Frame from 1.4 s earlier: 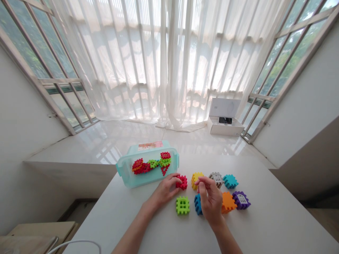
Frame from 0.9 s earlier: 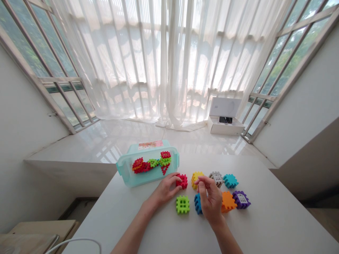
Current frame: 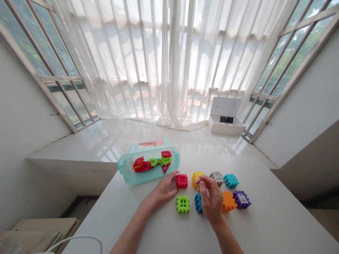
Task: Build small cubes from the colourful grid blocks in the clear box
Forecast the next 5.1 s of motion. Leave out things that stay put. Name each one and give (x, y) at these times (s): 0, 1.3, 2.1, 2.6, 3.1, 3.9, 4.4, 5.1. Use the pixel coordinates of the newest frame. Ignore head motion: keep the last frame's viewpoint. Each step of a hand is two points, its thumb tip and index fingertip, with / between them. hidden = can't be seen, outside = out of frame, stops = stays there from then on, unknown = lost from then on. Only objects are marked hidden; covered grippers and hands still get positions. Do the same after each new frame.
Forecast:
red square grid block: (138, 162) (141, 161) (177, 174) (182, 178) (178, 172) (184, 177) stops
left hand: (177, 189)/(180, 174) (149, 165)/(149, 162) (170, 178)/(173, 175) (183, 189)/(182, 186) (178, 182)/(176, 175) (182, 185)/(183, 181) stops
right hand: (201, 183)/(199, 179) (201, 185)/(198, 180) (193, 185)/(190, 177) (190, 188)/(187, 187) (197, 185)/(195, 179) (205, 184)/(202, 181) stops

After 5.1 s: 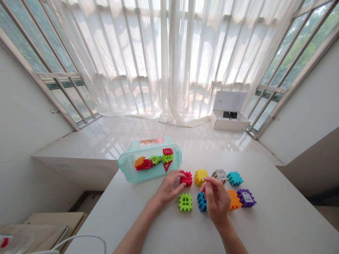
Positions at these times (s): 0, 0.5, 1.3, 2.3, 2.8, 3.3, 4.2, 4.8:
solid orange square block: (139, 162) (139, 162) (139, 162) (144, 160) (167, 167) (186, 181) (193, 187) (236, 198)
left hand: (185, 184)/(186, 179) (185, 184)/(186, 180) (157, 168)/(155, 163) (148, 165)/(149, 164) (169, 172)/(164, 163) (187, 193)/(183, 174) (188, 189)/(186, 182) (179, 175)/(179, 174)
right hand: (207, 184)/(203, 181) (207, 184)/(203, 181) (207, 184)/(204, 181) (205, 186)/(202, 183) (202, 186)/(198, 182) (194, 184)/(192, 178) (191, 196)/(195, 183) (233, 203)/(238, 193)

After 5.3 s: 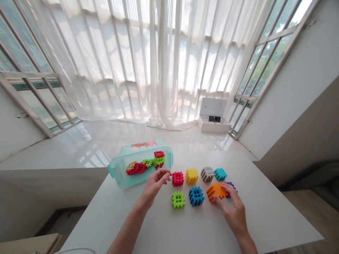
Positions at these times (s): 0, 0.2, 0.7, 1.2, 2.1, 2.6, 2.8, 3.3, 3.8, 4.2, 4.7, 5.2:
orange block with white window: (131, 167) (131, 167) (131, 167) (131, 167) (138, 167) (140, 169) (140, 170) (141, 172) (167, 178) (172, 182) (174, 190) (217, 187)
left hand: (171, 173)/(171, 174) (170, 174)/(171, 174) (170, 174)/(171, 174) (153, 168)/(153, 167) (140, 170)/(140, 168) (136, 171)/(140, 165) (138, 171)/(141, 165) (143, 173)/(141, 167) (167, 175)/(164, 171) (174, 182)/(173, 176) (178, 187)/(179, 182) (172, 178)/(175, 172)
right hand: (217, 196)/(221, 187) (217, 196)/(221, 187) (216, 196)/(221, 186) (208, 184)/(207, 179) (181, 188)/(176, 186) (180, 188)/(175, 187) (179, 188)/(174, 187) (180, 188)/(175, 187) (172, 192)/(173, 178) (176, 186)/(174, 179) (176, 200)/(174, 186) (216, 192)/(222, 182)

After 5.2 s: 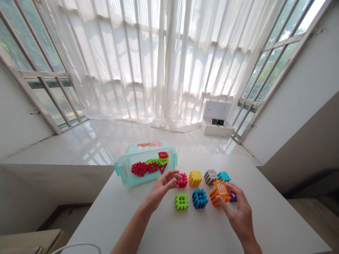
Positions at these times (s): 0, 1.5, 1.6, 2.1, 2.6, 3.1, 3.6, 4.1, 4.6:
red square grid block: hidden hidden hidden hidden hidden hidden (145, 167) (148, 167) (180, 187)
left hand: (177, 179)/(180, 173) (177, 178)/(177, 172) (177, 178)/(177, 172) (178, 179)/(179, 176) (178, 180)/(179, 176) (178, 178)/(178, 177) (152, 169)/(150, 163) (151, 169)/(152, 164) (179, 182)/(177, 181)
right hand: (220, 195)/(226, 185) (227, 196)/(226, 188) (227, 197)/(225, 189) (224, 202)/(222, 194) (223, 202)/(221, 196) (227, 202)/(225, 192) (192, 185)/(188, 183) (192, 188)/(188, 186) (184, 188)/(181, 183)

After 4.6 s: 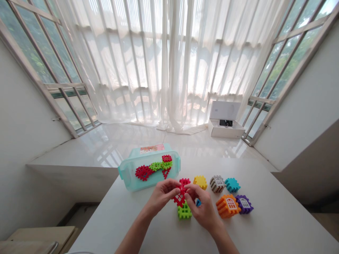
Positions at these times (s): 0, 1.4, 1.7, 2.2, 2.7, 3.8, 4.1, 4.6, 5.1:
red square grid block: (179, 197) (185, 183) (186, 183) (186, 183) (186, 183) (186, 183) hidden hidden hidden
red square grid block: (143, 172) (143, 172) (143, 172) (143, 172) (143, 172) (183, 190) (186, 185) stops
left hand: (181, 189)/(180, 187) (181, 189)/(183, 185) (182, 190)/(183, 185) (182, 190)/(183, 184) (166, 177)/(166, 175) (183, 189)/(182, 180) (185, 196)/(184, 179) (182, 190)/(181, 177) (182, 189)/(184, 182)
right hand: (186, 195)/(183, 190) (211, 201)/(203, 194) (216, 202)/(204, 192) (215, 199)/(204, 192) (214, 198)/(203, 193) (182, 200)/(183, 191) (190, 192)/(190, 184) (193, 190)/(194, 180) (199, 192)/(199, 184)

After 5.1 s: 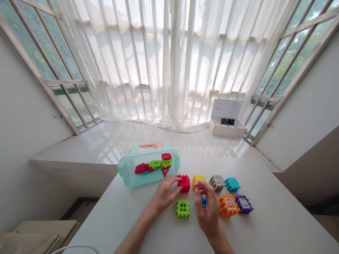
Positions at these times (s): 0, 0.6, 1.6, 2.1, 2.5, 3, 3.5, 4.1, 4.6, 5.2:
red square grid block: (141, 168) (141, 168) (143, 167) (143, 168) (146, 170) (181, 181) (184, 186) (184, 181) stops
left hand: (181, 188)/(183, 181) (182, 188)/(185, 182) (150, 170)/(145, 164) (146, 172)/(149, 170) (146, 174)/(146, 165) (178, 186)/(177, 174) (184, 194)/(183, 180) (181, 189)/(179, 175) (181, 187)/(183, 181) (181, 187)/(186, 183)
right hand: (198, 191)/(198, 183) (198, 192)/(197, 185) (198, 192)/(196, 186) (198, 195)/(195, 189) (198, 196)/(195, 191) (191, 191)/(190, 183) (191, 189)/(189, 185) (193, 187)/(192, 182) (198, 190)/(196, 185) (198, 191)/(196, 186)

